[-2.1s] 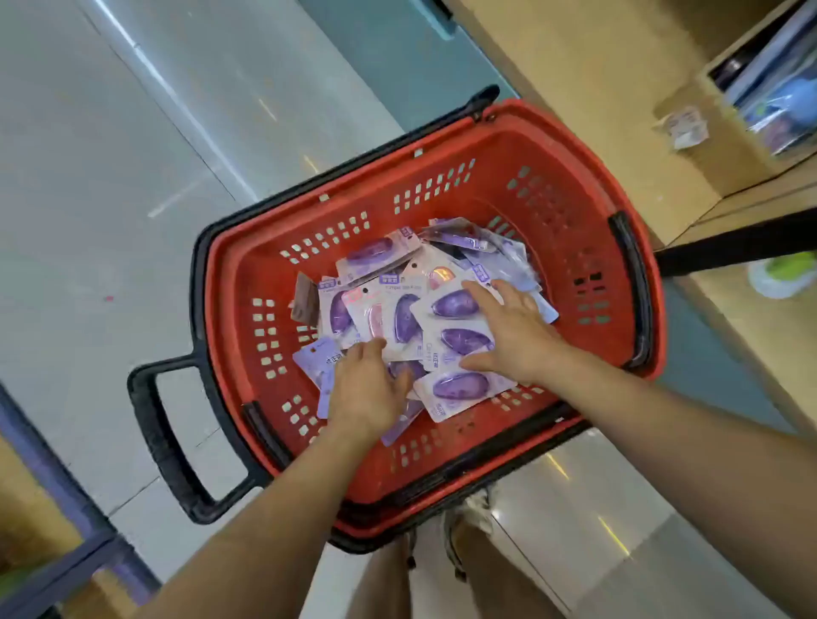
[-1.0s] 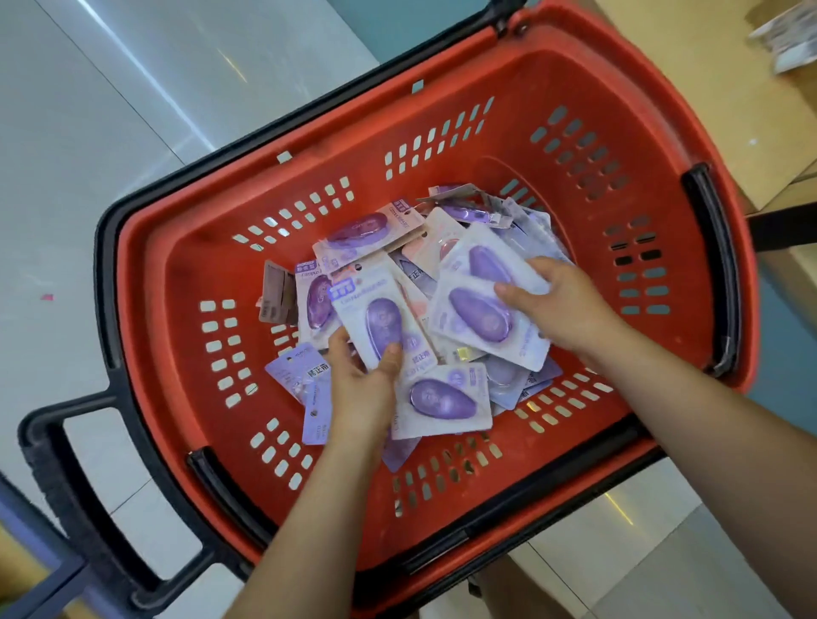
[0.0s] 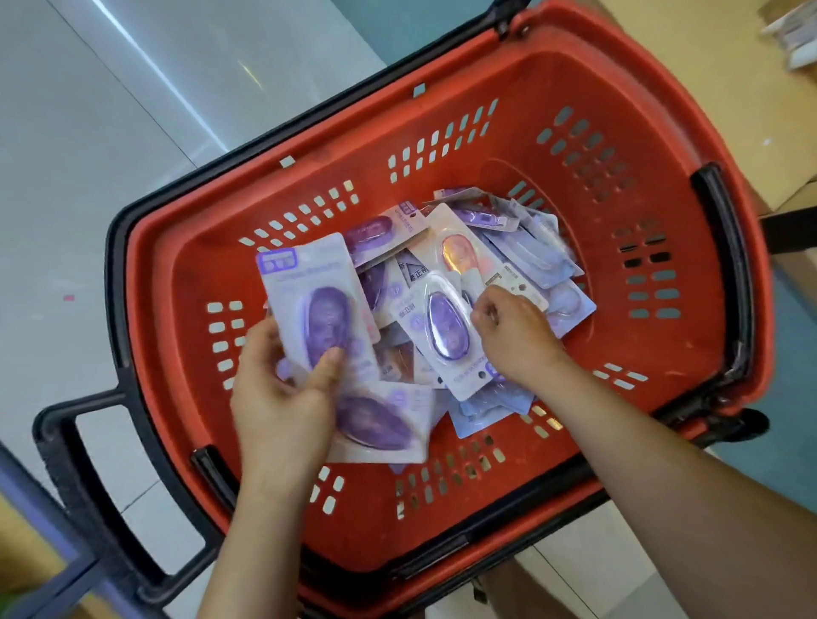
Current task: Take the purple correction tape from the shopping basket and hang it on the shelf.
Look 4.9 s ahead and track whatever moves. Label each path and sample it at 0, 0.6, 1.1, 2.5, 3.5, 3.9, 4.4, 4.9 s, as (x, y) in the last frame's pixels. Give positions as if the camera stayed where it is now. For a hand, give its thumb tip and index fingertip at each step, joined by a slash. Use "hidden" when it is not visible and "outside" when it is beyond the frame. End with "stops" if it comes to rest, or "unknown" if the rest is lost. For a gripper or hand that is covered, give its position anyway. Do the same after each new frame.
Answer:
purple correction tape pack: (327, 325) (418, 322) (340, 290) hidden hidden hidden hidden hidden
purple correction tape pack: (373, 421) (458, 412) (414, 388) (587, 70) hidden hidden hidden hidden
purple correction tape pack: (447, 325) (488, 331) (570, 283) hidden hidden hidden hidden hidden
pink correction tape pack: (356, 285) (334, 306) hidden hidden hidden hidden hidden hidden
left hand: (333, 343)/(300, 317) (425, 347)/(426, 334) (350, 321)/(344, 307) unknown
right hand: (472, 311)/(475, 320) (472, 377)/(471, 326) (536, 333)/(555, 317) unknown

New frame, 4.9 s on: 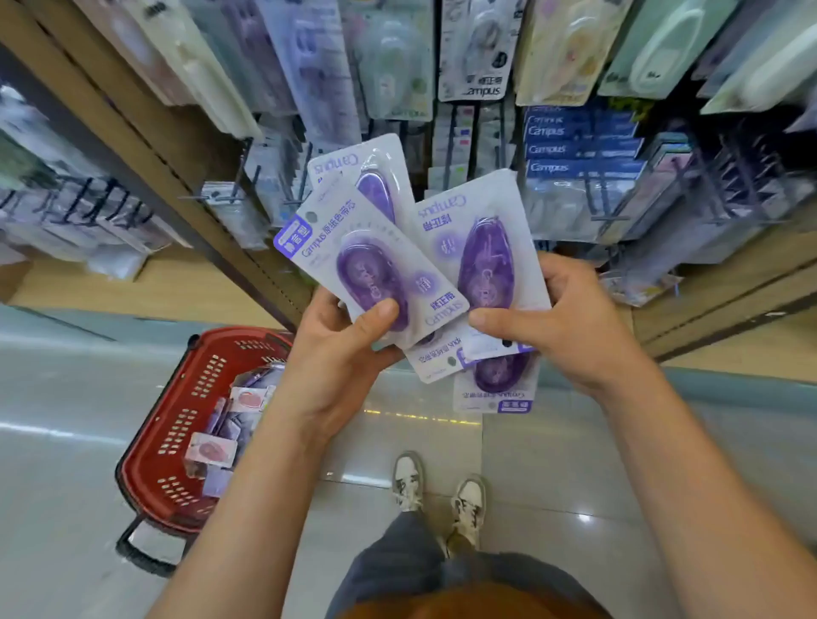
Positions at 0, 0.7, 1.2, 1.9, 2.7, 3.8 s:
purple correction tape pack: (371, 276) (729, 179) outside hidden hidden hidden
purple correction tape pack: (437, 357) (650, 277) outside outside hidden hidden
purple correction tape pack: (374, 194) (779, 106) outside outside hidden hidden
purple correction tape pack: (486, 265) outside outside outside hidden hidden
purple correction tape pack: (499, 373) outside outside outside hidden hidden
left hand: (405, 306)/(387, 264) (668, 243)/(672, 199) outside outside unknown
right hand: (466, 324)/(478, 293) (803, 230)/outside outside outside unknown

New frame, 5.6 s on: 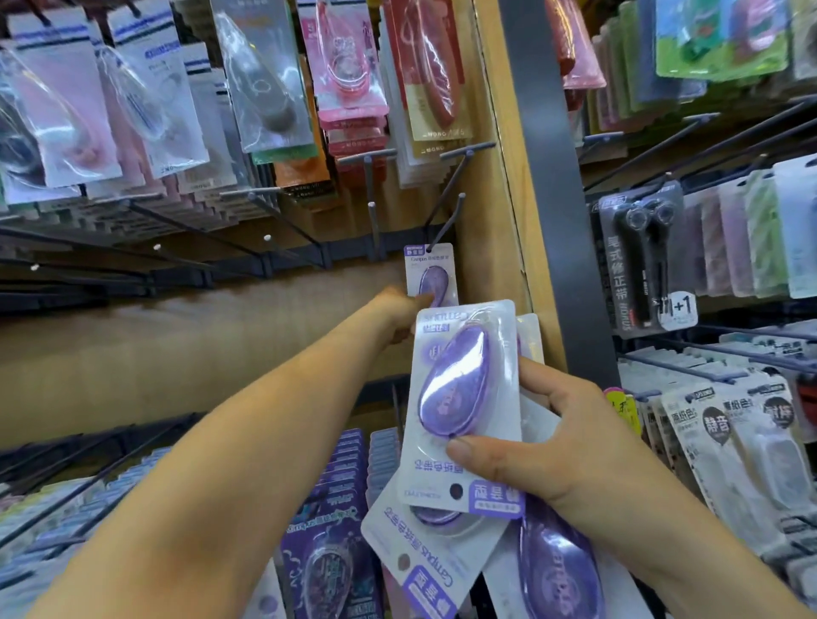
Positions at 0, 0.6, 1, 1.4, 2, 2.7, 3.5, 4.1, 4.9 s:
purple correction tape pack: (456, 379) (417, 365) (430, 283) (425, 343) (413, 302) (472, 276) (431, 284) (420, 281) (420, 281)
purple correction tape pack: hidden hidden hidden hidden hidden hidden hidden (406, 394) (275, 341)
purple correction tape pack: (529, 342) (500, 340) (546, 313) (614, 247) (567, 270) (579, 276) (482, 291) (486, 283) (444, 317)
purple correction tape pack: (559, 568) (527, 562) (607, 591) (654, 545) (514, 524) (564, 515) (554, 497) (522, 498) (501, 536)
left hand: (435, 297)/(420, 310) (430, 369)/(425, 383) (433, 302)/(421, 282) (406, 356)/(408, 318) (400, 255)/(382, 244) (480, 250)/(477, 232) (442, 277)/(431, 283) (427, 312)/(444, 359) (290, 278)/(336, 288)
right hand: (450, 458)/(443, 387) (424, 454)/(416, 377) (463, 463)/(477, 340) (530, 418)/(541, 291) (449, 398)/(499, 296) (481, 423)/(505, 297) (432, 424)/(430, 328) (417, 395)/(436, 310) (403, 368)/(384, 359)

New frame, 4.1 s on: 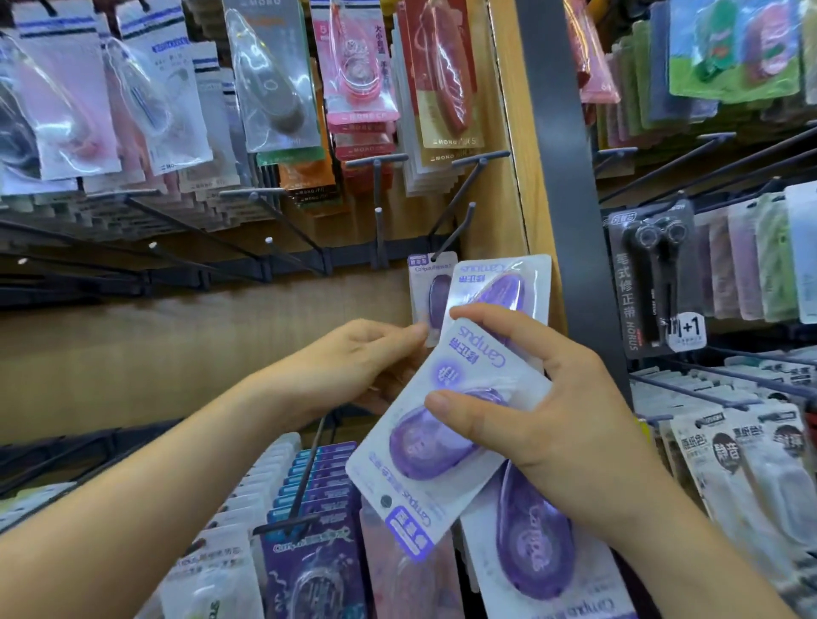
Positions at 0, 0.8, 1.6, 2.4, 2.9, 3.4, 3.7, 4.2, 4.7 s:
purple correction tape pack: hidden (277, 358) (469, 280) (479, 271) (462, 268) (452, 265) hidden hidden hidden
purple correction tape pack: (500, 297) (454, 332) (575, 340) (552, 317) (471, 350) (472, 332) (437, 327) (387, 300) (442, 311)
purple correction tape pack: (535, 534) (512, 577) (598, 573) (631, 559) (564, 534) (557, 517) (557, 528) (580, 510) (566, 448)
left hand: (432, 324)/(448, 374) (292, 284)/(340, 296) (473, 295)/(457, 267) (496, 286)/(476, 268) unknown
right hand: (423, 414)/(446, 323) (409, 384)/(388, 374) (527, 378)/(597, 276) (528, 397)/(590, 245) (473, 389)/(483, 297) (477, 370)/(523, 266) (454, 380)/(446, 360) (470, 349)/(449, 335) (476, 276)/(475, 267)

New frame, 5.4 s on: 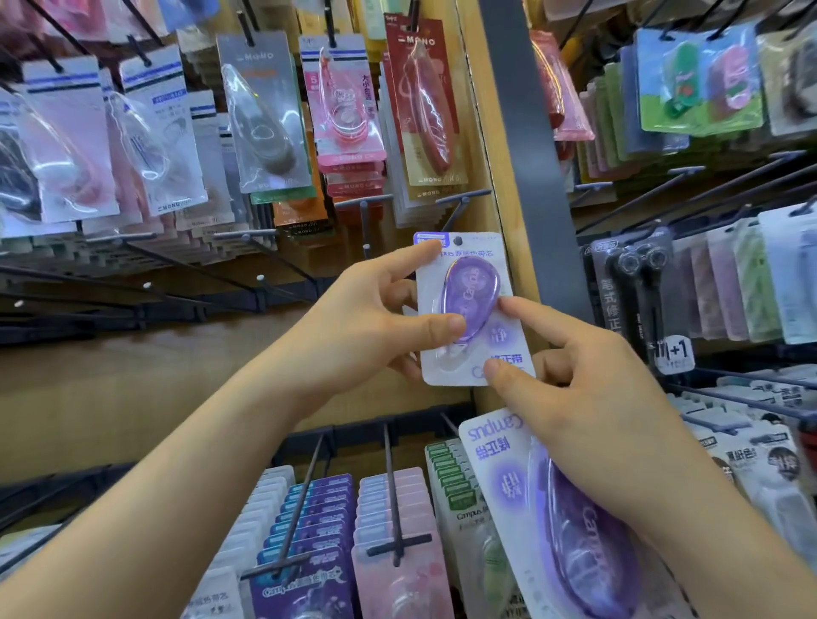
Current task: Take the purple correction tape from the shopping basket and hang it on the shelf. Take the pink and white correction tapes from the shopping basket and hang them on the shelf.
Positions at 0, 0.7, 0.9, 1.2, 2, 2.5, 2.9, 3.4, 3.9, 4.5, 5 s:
purple correction tape pack: (468, 300) (433, 325) (436, 325) (441, 337) hidden hidden hidden hidden hidden hidden hidden
purple correction tape pack: (587, 536) (527, 506) (520, 470) (520, 407) (468, 322) (456, 314) (441, 324) (438, 328) (347, 415) hidden hidden
left hand: (465, 328)/(441, 245) (444, 343)/(421, 299) (444, 337)/(437, 320) (502, 488)/(510, 458) (432, 294)/(440, 301) (420, 297)/(421, 288) (418, 319)/(415, 316) (419, 334)/(415, 334) outside unknown
right hand: (485, 354)/(472, 318) (488, 326)/(526, 426) (539, 297)/(565, 397) (636, 261)/(580, 342) (449, 343)/(462, 306) (460, 313)/(468, 271) (447, 385)/(443, 324) (435, 442)/(416, 409) outside unknown

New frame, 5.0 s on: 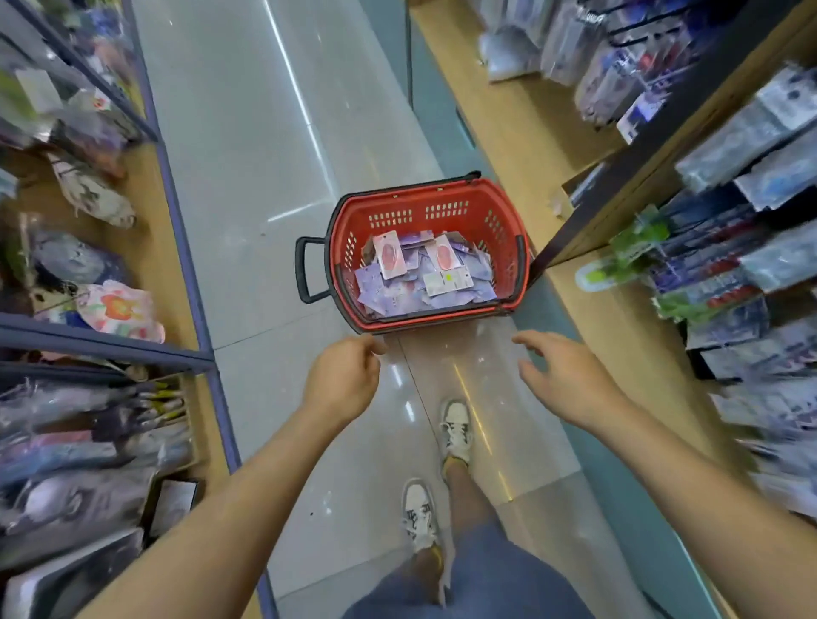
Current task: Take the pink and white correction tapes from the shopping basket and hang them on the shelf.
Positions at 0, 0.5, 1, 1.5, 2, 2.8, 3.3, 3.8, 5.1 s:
pink correction tape pack: (389, 255) (389, 255) (390, 252) (408, 254) (471, 267) (481, 279) hidden hidden outside
purple correction tape pack with yellow sticker: (448, 279) (448, 279) (448, 279) (448, 279) (442, 289) (438, 276) (417, 240) (410, 218) (706, 481)
white correction tape in lavender pack: hidden (446, 298) (446, 298) (446, 298) (446, 298) (448, 281) (441, 253) (441, 214) outside
left hand: (363, 354)/(380, 346) (369, 294)/(375, 289) (395, 245)/(383, 240) (410, 248)/(413, 248) (434, 293)/(442, 278) (436, 276)/(433, 273) (417, 235)/(426, 237) (397, 211)/(415, 190) (744, 496)/(762, 464)
right hand: (523, 364)/(513, 340) (458, 277)/(463, 261) (432, 269)/(448, 259) (436, 258)/(441, 252) (465, 257)/(474, 257) (483, 271)/(474, 264) (437, 244)/(438, 245) (433, 202)/(441, 207) outside

